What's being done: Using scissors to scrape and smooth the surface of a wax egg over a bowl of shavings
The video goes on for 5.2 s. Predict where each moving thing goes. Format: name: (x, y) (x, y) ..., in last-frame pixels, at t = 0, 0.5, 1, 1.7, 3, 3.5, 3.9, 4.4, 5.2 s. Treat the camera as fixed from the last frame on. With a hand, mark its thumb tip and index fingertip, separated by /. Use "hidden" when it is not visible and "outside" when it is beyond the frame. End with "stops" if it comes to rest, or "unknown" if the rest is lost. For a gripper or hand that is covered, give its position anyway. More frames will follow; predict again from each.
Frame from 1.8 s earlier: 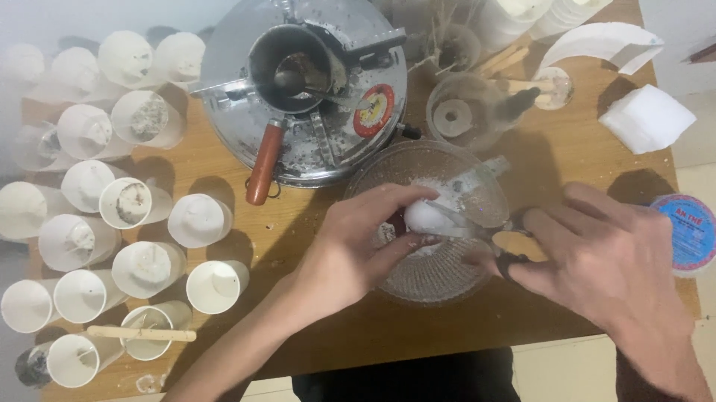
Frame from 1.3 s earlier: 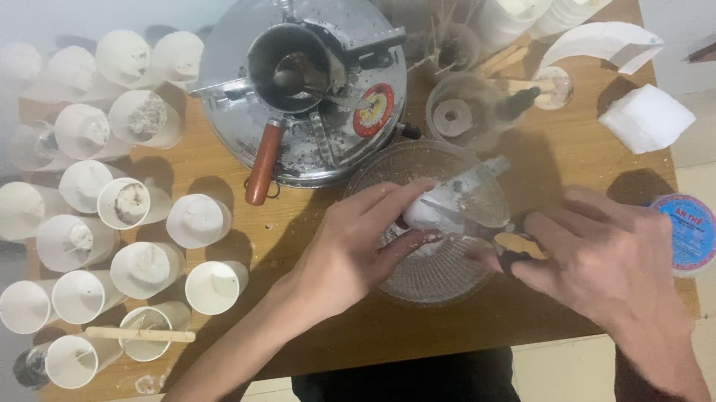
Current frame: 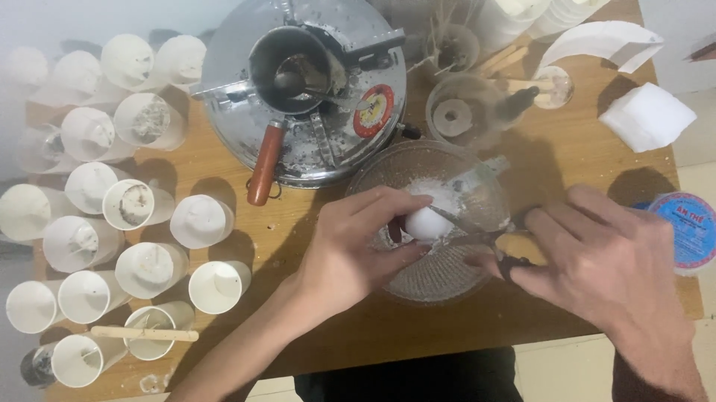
black-handled metal scissors: (488, 239) (487, 233) (494, 226) (500, 225) (493, 231) (496, 238) (498, 235) (501, 237) (502, 239)
left hand: (432, 244)/(426, 205) (424, 243)/(418, 201) (439, 243)/(429, 209) (441, 235)/(439, 197) (431, 240)/(427, 203) (434, 240)/(430, 203) (428, 235)/(424, 200) (428, 231)/(424, 202) (420, 224)/(423, 203)
right hand: (474, 246)/(546, 238) (468, 244)/(553, 238) (473, 244)/(562, 238) (504, 227)/(551, 229) (476, 241)/(556, 231) (477, 250)/(562, 245) (491, 237)/(561, 242) (498, 238)/(565, 245) (515, 227)/(558, 245)

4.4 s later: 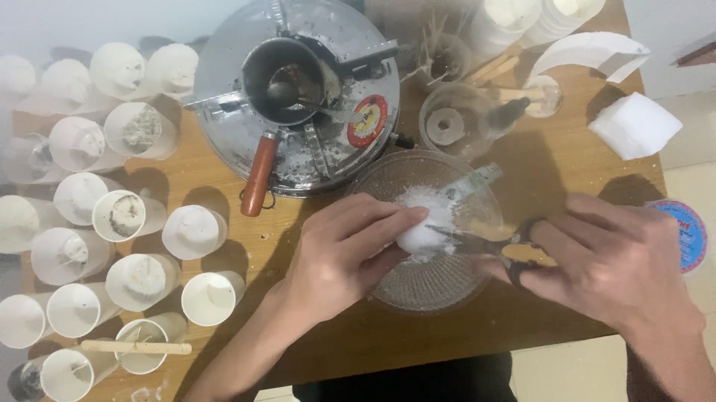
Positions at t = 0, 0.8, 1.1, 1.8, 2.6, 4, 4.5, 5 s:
white wax egg: (421, 234) (423, 239) (425, 236) (421, 234) (417, 219) (438, 244) (436, 243) (419, 227)
black-handled metal scissors: (494, 246) (496, 248) (495, 250) (493, 243) (472, 265) (507, 274) (477, 234) (503, 256)
left hand: (422, 243)/(418, 215) (414, 236)/(417, 216) (414, 235)/(418, 217) (416, 227)/(414, 215) (421, 224)/(403, 202) (423, 257)/(425, 234) (424, 252)/(427, 227) (429, 249)/(419, 206)
right hand: (491, 247)/(557, 254) (508, 237)/(550, 255) (470, 260)/(551, 258) (512, 235)/(546, 254) (449, 279)/(522, 302) (466, 296)/(528, 309) (430, 262)/(448, 246) (454, 282)/(500, 263)

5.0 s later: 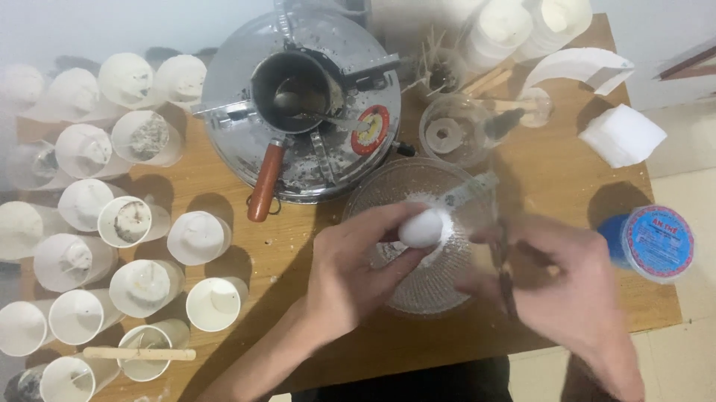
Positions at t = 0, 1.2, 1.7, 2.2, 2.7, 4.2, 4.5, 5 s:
black-handled metal scissors: (501, 257) (476, 277) (481, 271) (478, 272) (474, 268) (481, 271) (476, 271) (477, 266)
left hand: (432, 250)/(421, 208) (434, 259)/(416, 220) (431, 253)/(417, 218) (438, 265)/(433, 220) (422, 253)/(421, 214) (421, 248)/(416, 213) stops
right hand: (455, 283)/(498, 264) (457, 293)/(525, 308) (459, 297)/(525, 303) (462, 286)/(532, 306) (454, 287)/(522, 291) (464, 287)/(534, 309) (456, 287)/(526, 304) (453, 284)/(532, 305)

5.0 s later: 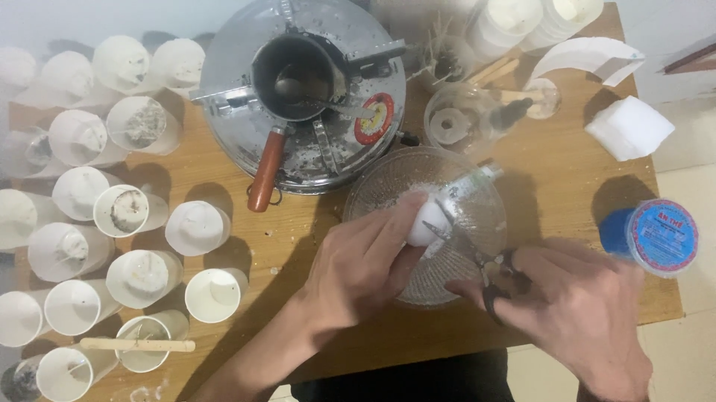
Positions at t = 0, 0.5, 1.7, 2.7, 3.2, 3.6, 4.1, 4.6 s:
white wax egg: (425, 222) (429, 225) (427, 226) (424, 227) (424, 225) (418, 220) (427, 220) (440, 223)
black-handled metal scissors: (482, 259) (490, 254) (500, 260) (490, 257) (484, 260) (481, 259) (481, 263) (489, 267)
left hand: (429, 237)/(419, 201) (434, 242)/(424, 205) (444, 252)/(435, 215) (441, 255)/(428, 211) (434, 248)/(419, 205) (426, 240)/(412, 202) (433, 232)/(424, 204) (440, 231)/(427, 212)
right hand: (457, 277)/(538, 299) (469, 272)/(544, 297) (478, 274)/(534, 284) (466, 278)/(532, 280) (464, 279)/(532, 297) (465, 278)/(532, 295) (462, 283)/(531, 298) (467, 296)/(534, 299)

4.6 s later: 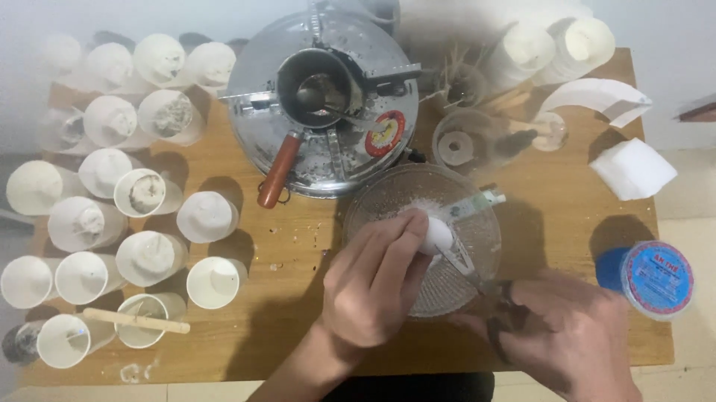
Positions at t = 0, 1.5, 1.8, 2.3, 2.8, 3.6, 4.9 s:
white wax egg: (434, 236) (437, 246) (435, 252) (445, 266) (442, 262) (441, 263) (432, 243)
black-handled metal scissors: (481, 287) (481, 295) (478, 303) (488, 318) (483, 318) (492, 324) (502, 275)
left hand: (433, 243)/(423, 224) (428, 237)/(430, 238) (431, 251)/(431, 247) (446, 273)/(442, 264) (440, 267)/(440, 263) (442, 263)/(441, 266) (454, 276)/(443, 218)
right hand: (457, 312)/(521, 323) (457, 321)/(527, 333) (454, 332)/(524, 341) (460, 361)/(539, 343) (456, 359)/(538, 350) (465, 365)/(544, 346) (496, 283)/(545, 291)

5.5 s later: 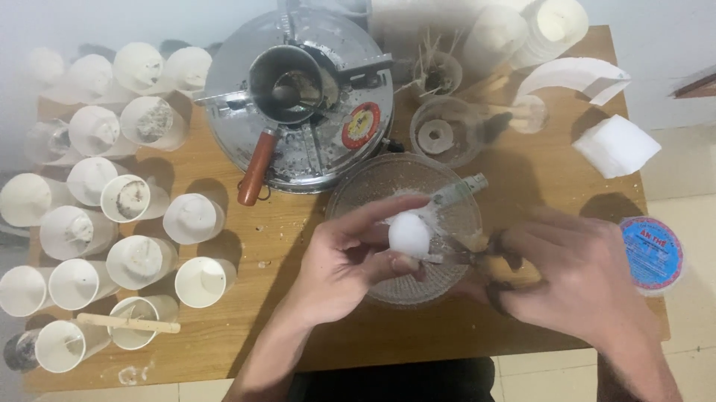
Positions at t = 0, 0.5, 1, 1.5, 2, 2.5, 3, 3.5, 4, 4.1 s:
white wax egg: (408, 236) (412, 238) (419, 236) (412, 232) (409, 226) (411, 219) (404, 221) (386, 232) (446, 272) (443, 274)
black-handled metal scissors: (473, 259) (473, 258) (472, 260) (472, 256) (468, 251) (478, 237) (484, 231) (498, 229) (496, 208) (491, 210)
left hand: (418, 264)/(423, 205) (426, 272)/(428, 218) (442, 273)/(441, 220) (434, 262)/(432, 221) (427, 251)/(422, 210) (424, 245)/(416, 197) (425, 246)/(411, 196) (408, 256)/(400, 212) (433, 251)/(438, 249) (429, 248)/(434, 253)
right hand: (496, 266)/(516, 264) (470, 265)/(525, 275) (473, 267)/(518, 280) (457, 265)/(521, 272) (455, 262)/(519, 272) (465, 245)/(532, 264) (493, 233)/(538, 256) (530, 223)/(549, 219) (503, 229)/(547, 199) (493, 232)/(542, 194)

